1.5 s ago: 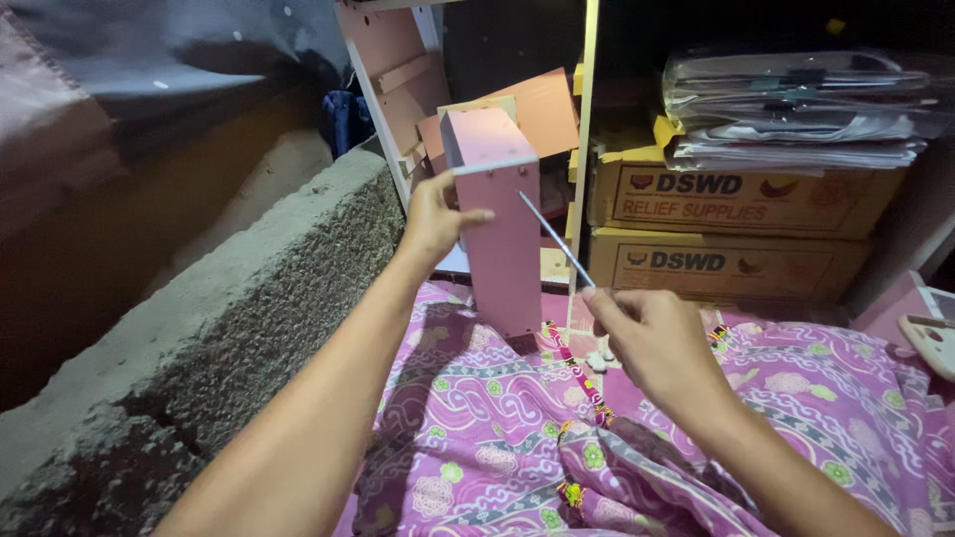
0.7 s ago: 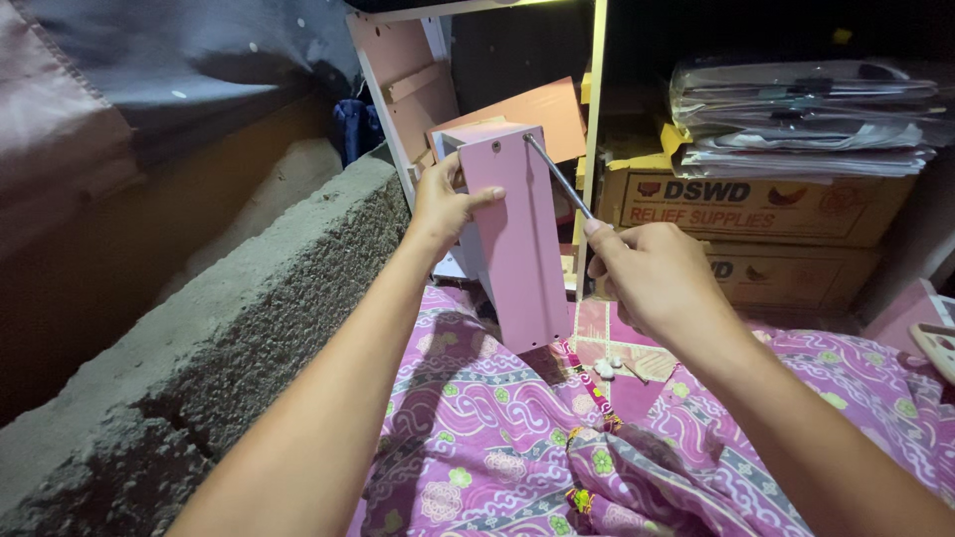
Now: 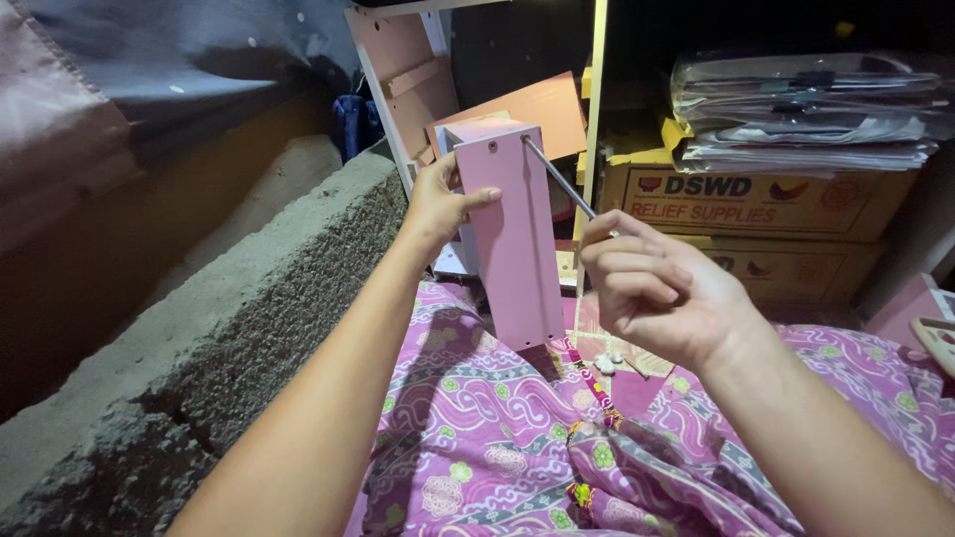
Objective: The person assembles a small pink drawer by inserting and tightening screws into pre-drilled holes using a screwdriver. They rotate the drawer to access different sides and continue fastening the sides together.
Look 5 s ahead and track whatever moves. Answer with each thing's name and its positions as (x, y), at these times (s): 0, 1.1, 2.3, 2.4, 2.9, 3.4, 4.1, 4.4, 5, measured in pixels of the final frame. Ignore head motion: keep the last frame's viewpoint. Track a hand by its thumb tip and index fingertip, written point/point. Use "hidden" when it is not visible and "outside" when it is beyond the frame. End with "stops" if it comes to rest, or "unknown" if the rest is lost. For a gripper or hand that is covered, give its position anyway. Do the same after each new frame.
small pink drawer: (509, 236) (506, 231) (517, 234) (517, 235) (517, 239) (516, 236) (515, 212) stops
clear-handled screwdriver: (588, 213) (593, 235) (612, 241) (611, 241) (622, 262) (622, 252) (611, 259) (606, 255) (614, 252)
left hand: (498, 196)/(487, 161) (497, 191)/(486, 162) (522, 221)/(504, 190) (523, 221)/(505, 190) (522, 229)/(507, 200) (516, 233)/(482, 218) (582, 188)/(605, 199) (577, 189)/(600, 198) (585, 195)/(600, 207)
right hand: (620, 210)/(629, 224) (618, 239)/(592, 263) (619, 253)/(607, 301) (621, 254)/(609, 301) (644, 252)/(636, 287) (636, 232)/(628, 252) (623, 244)/(596, 291) (613, 274)/(599, 299) (631, 261)/(617, 307)

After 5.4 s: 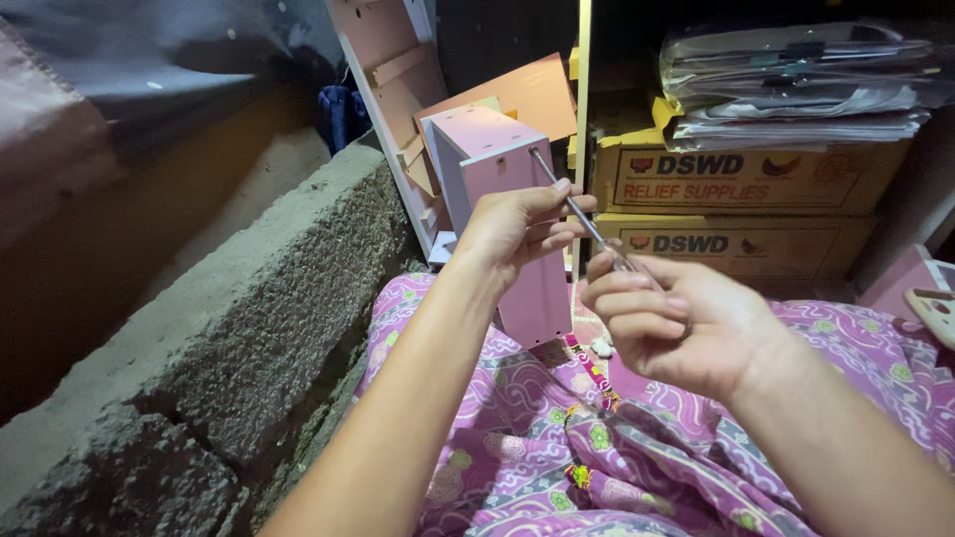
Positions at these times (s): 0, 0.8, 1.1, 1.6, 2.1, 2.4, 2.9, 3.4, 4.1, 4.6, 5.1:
small pink drawer: (501, 197) (508, 232) (510, 232) (510, 232) (508, 233) (508, 232) (509, 232) (508, 232) (511, 234) (513, 237) (508, 231)
clear-handled screwdriver: (606, 246) (609, 244) (608, 221) (606, 239) (605, 224) (595, 223) (605, 235) (593, 227) (608, 233) (602, 227) (681, 160)
left hand: (563, 180)/(579, 191) (478, 151)/(503, 171) (479, 149)/(508, 172) (478, 143)/(528, 169) (471, 146)/(533, 161) (470, 142)/(530, 157) (471, 141)/(532, 157) (472, 140)/(532, 159) (478, 146)/(534, 164) (481, 150)/(537, 168) (474, 143)/(525, 170)
right hand: (612, 253)/(614, 260) (593, 266)/(617, 296) (654, 219)/(615, 206) (618, 223)/(608, 251) (626, 236)/(626, 215) (605, 216)/(598, 258) (615, 238)/(600, 283) (629, 241)/(591, 223) (613, 237)/(620, 280) (630, 221)/(622, 225) (696, 194)/(677, 205)

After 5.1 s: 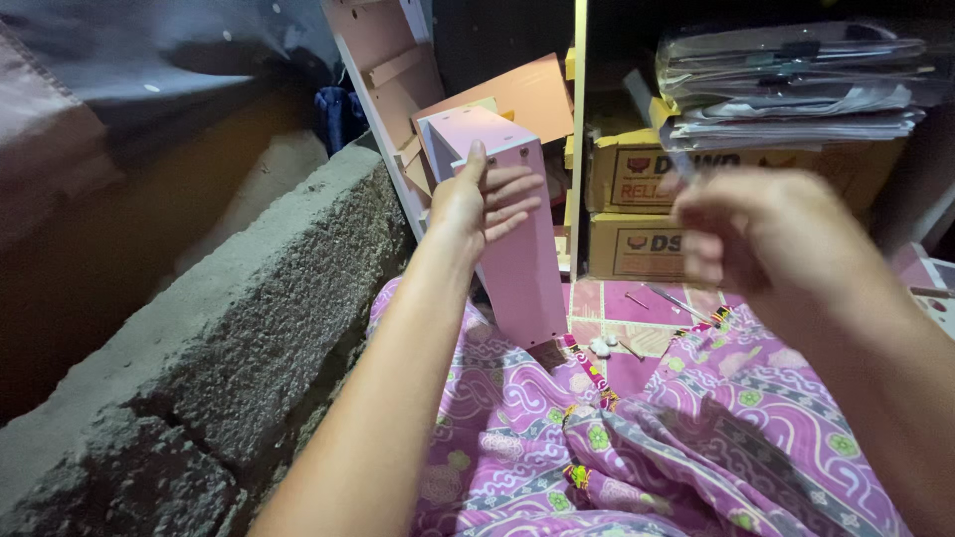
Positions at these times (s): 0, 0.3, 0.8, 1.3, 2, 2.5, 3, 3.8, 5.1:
clear-handled screwdriver: (680, 161) (610, 195) (579, 235) (663, 224) (599, 255) (602, 203) (611, 203) (603, 191) (598, 263)
left hand: (474, 145)/(525, 172) (490, 159)/(537, 194) (503, 195)/(543, 236) (530, 245)/(486, 187) (513, 191)/(499, 223) (509, 193)/(496, 224) (502, 197)/(495, 226) (484, 198)/(495, 225) (518, 196)/(500, 227)
right hand: (696, 195)/(676, 206) (585, 203)/(598, 173) (585, 247)/(586, 277) (688, 217)/(650, 250) (620, 255)/(600, 294) (600, 210)/(618, 206) (605, 214)/(626, 225) (605, 236)/(613, 260) (598, 277)/(583, 305)

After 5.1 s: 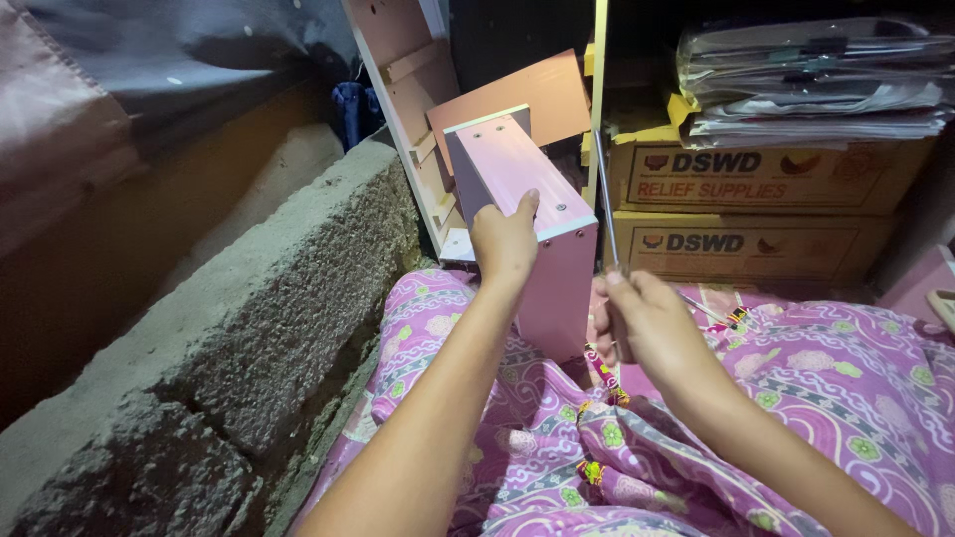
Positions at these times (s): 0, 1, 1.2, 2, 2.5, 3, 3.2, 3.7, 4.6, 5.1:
small pink drawer: (539, 234) (536, 232) (536, 231) (526, 218) (501, 208) stops
clear-handled screwdriver: (615, 261) (582, 286) (618, 262) (621, 256) (596, 289) (581, 291) (581, 292) (580, 299) (581, 307) (582, 299)
left hand: (534, 191)/(514, 223) (531, 192)/(510, 219) (531, 192)/(510, 219) (518, 180)/(502, 206) (491, 170)/(484, 196) stops
right hand: (614, 275)/(599, 303) (570, 307)/(572, 315) (602, 278)/(600, 301) (624, 272)/(628, 319) (605, 307)/(614, 352) (587, 303)/(604, 355) (582, 301)/(602, 350) (589, 284)/(594, 319) (583, 299)/(585, 327) (589, 287)/(580, 309)

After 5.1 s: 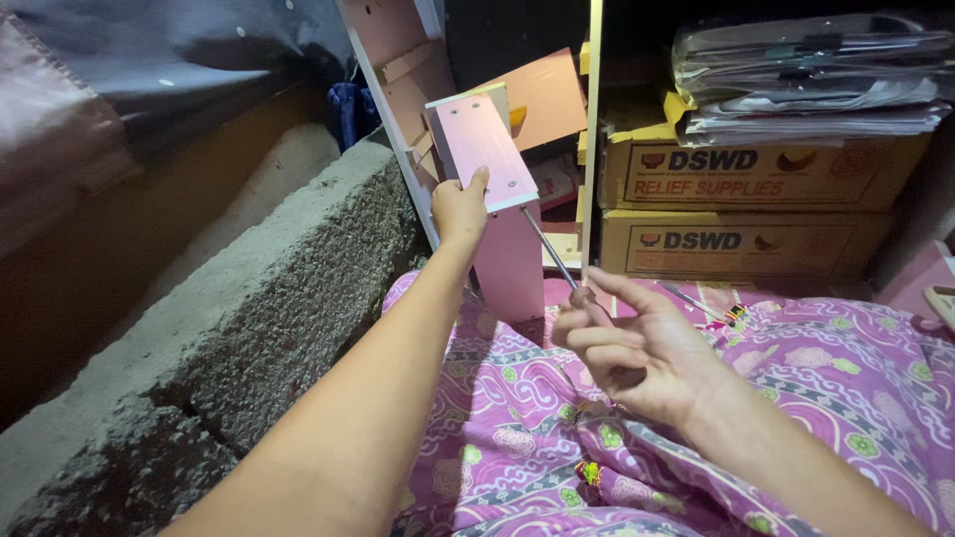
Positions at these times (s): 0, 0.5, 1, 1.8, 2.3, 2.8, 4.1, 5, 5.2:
clear-handled screwdriver: (580, 295) (582, 291) (576, 289) (588, 284) (597, 310) (601, 304) (558, 232) (550, 210) (548, 208)
right hand: (588, 283)/(579, 306) (587, 298)/(591, 326) (597, 280)/(606, 306) (591, 289)/(590, 328) (599, 313)/(593, 343) (599, 300)/(592, 333) (554, 240)/(567, 247) (553, 220)/(572, 269) (551, 218)/(570, 269)

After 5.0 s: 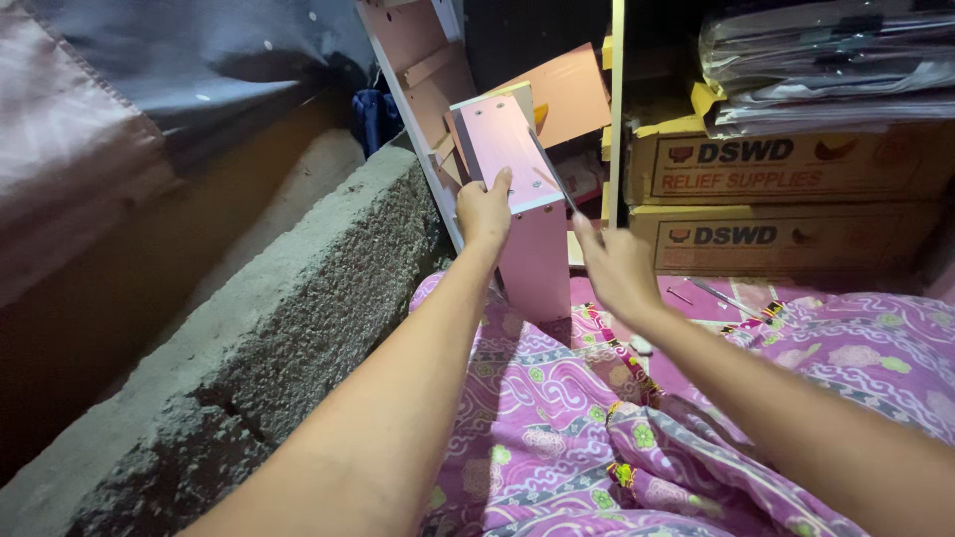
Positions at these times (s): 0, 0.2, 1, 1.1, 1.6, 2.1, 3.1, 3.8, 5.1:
clear-handled screwdriver: (575, 209) (572, 207) (598, 304) (599, 301) (598, 301) (598, 295) (622, 296) (608, 303) (614, 304)
right hand: (578, 219)/(598, 268) (576, 217)/(596, 268) (600, 303)/(611, 356) (601, 302)/(612, 353) (600, 304)/(610, 350) (600, 303)/(624, 353) (610, 305)/(656, 357) (608, 284)/(624, 324) (608, 284)/(622, 317)

